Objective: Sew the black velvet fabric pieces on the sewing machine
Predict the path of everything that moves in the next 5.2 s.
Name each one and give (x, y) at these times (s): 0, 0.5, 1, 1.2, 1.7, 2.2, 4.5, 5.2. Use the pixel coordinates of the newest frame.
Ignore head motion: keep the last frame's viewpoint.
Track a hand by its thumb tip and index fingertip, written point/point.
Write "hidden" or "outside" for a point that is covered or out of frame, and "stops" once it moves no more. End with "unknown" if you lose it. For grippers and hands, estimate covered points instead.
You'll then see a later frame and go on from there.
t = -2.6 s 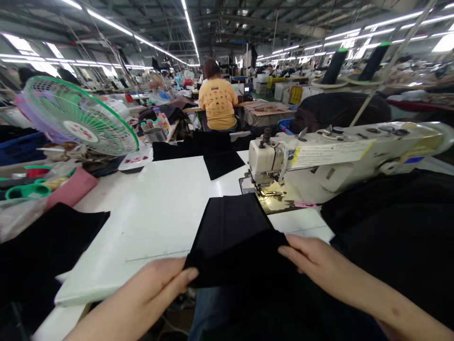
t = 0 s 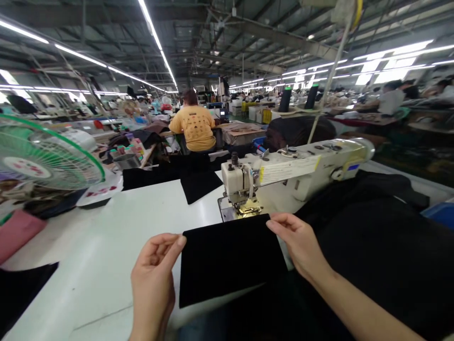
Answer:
black velvet fabric piece: (231, 260) (221, 264) (219, 281) (223, 275) (222, 261) (219, 243) (147, 210) (147, 210)
black velvet fabric piece: hidden hidden hidden hidden hidden hidden (365, 270) (272, 245)
left hand: (184, 239)/(173, 239) (175, 236)/(164, 236) (231, 222)/(231, 222) (232, 217)/(231, 217) (234, 211)/(233, 209) (246, 279)/(256, 267) (296, 279)/(287, 216) (246, 208)/(234, 214)
right hand: (268, 222)/(269, 224) (266, 234)/(272, 230) (265, 291)/(255, 295) (268, 282)/(261, 288) (266, 273)/(259, 278) (266, 271)/(252, 266) (368, 273)/(359, 267) (307, 227)/(301, 225)

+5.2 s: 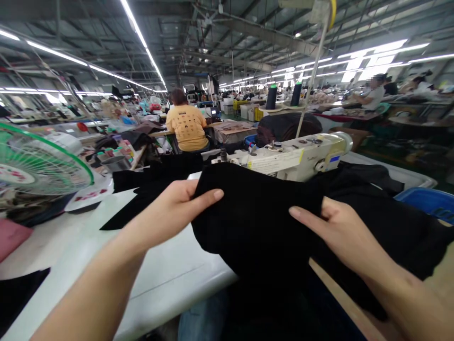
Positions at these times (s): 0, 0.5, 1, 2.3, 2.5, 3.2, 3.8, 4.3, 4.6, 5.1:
black velvet fabric piece: (255, 227) (175, 255) (204, 282) (228, 249) (231, 249) (234, 244) (233, 244) (231, 246) (206, 255) (215, 272)
right hand: (286, 210)/(283, 210) (280, 210)/(253, 203) (269, 290)/(250, 293) (262, 220)/(263, 215) (264, 216)/(266, 211) (266, 212)/(267, 208) (266, 209)/(267, 208) (266, 209)/(270, 211) (260, 235)/(264, 229) (257, 270)/(250, 275)

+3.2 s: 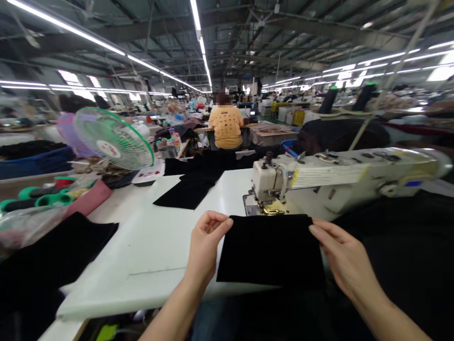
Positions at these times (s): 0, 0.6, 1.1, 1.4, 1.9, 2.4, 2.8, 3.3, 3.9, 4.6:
black velvet fabric piece: (271, 250) (283, 247) (281, 249) (256, 249) (243, 269) (246, 249) (245, 234) (242, 213) (236, 194) (215, 192)
left hand: (232, 221)/(223, 222) (232, 225)/(217, 225) (232, 229)/(215, 228) (215, 213)/(201, 211) (257, 217)/(255, 215) (258, 209)/(258, 206) (272, 249)/(275, 248) (266, 244)/(275, 243) (256, 213)/(261, 209) (274, 234)/(275, 222)
right hand: (309, 226)/(309, 222) (314, 223)/(312, 222) (314, 224)/(316, 227) (302, 250)/(308, 245) (287, 284)/(278, 287) (288, 273)/(279, 275) (296, 281)/(276, 272) (276, 241)/(266, 238) (310, 235)/(301, 227) (441, 281)/(443, 285)

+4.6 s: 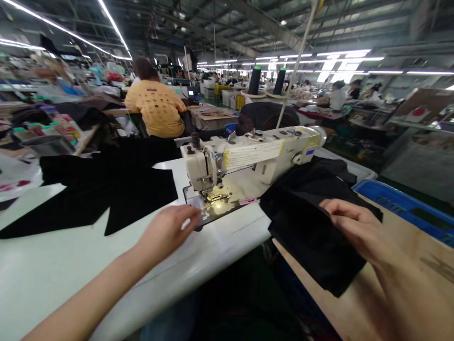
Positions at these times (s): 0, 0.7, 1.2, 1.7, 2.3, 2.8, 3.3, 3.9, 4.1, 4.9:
black velvet fabric piece: (319, 237) (226, 247) (196, 271) (175, 289) (172, 252) (161, 260) (164, 261) (180, 275) (191, 264) (200, 255)
left hand: (211, 228)/(215, 214) (195, 226)/(188, 208) unknown
right hand: (322, 222)/(323, 224) (267, 204)/(262, 204) unknown

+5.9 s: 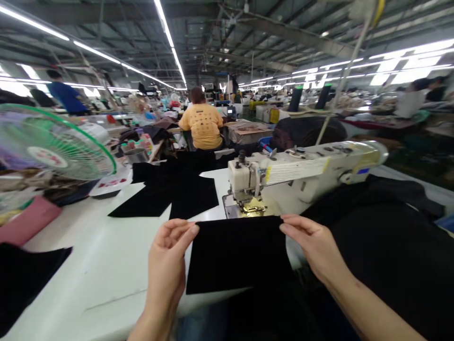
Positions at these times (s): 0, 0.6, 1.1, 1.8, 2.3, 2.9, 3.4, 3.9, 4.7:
black velvet fabric piece: (238, 254) (240, 255) (222, 270) (227, 257) (223, 247) (220, 214) (218, 200) (210, 193) (213, 201)
left hand: (201, 226)/(187, 223) (198, 235)/(180, 243) (236, 213)/(235, 211) (239, 209)/(239, 205) (251, 241)/(251, 243) (244, 240)/(252, 236) (238, 215)/(244, 211) (214, 211)/(220, 202) (212, 212)/(212, 199)
right hand: (282, 226)/(283, 224) (283, 225)/(286, 216) (262, 278)/(260, 283) (270, 267)/(262, 272) (274, 276)/(259, 269) (258, 236)/(249, 234) (252, 229)/(245, 220) (254, 247)/(245, 238) (253, 245)/(246, 237)

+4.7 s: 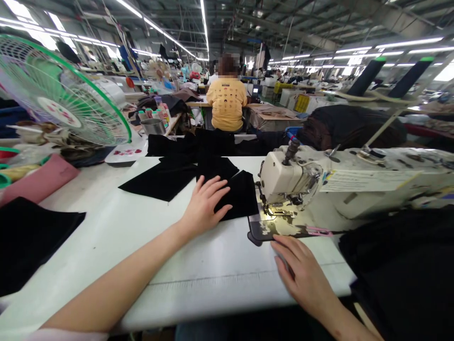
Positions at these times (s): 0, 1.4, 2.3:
black velvet fabric piece: (234, 194) (234, 212) (239, 207)
left hand: (231, 207)/(233, 191) (262, 246)/(265, 250) (262, 228)/(269, 213)
right hand: (278, 258)/(269, 246) (286, 244)/(281, 231) (278, 254)/(271, 236)

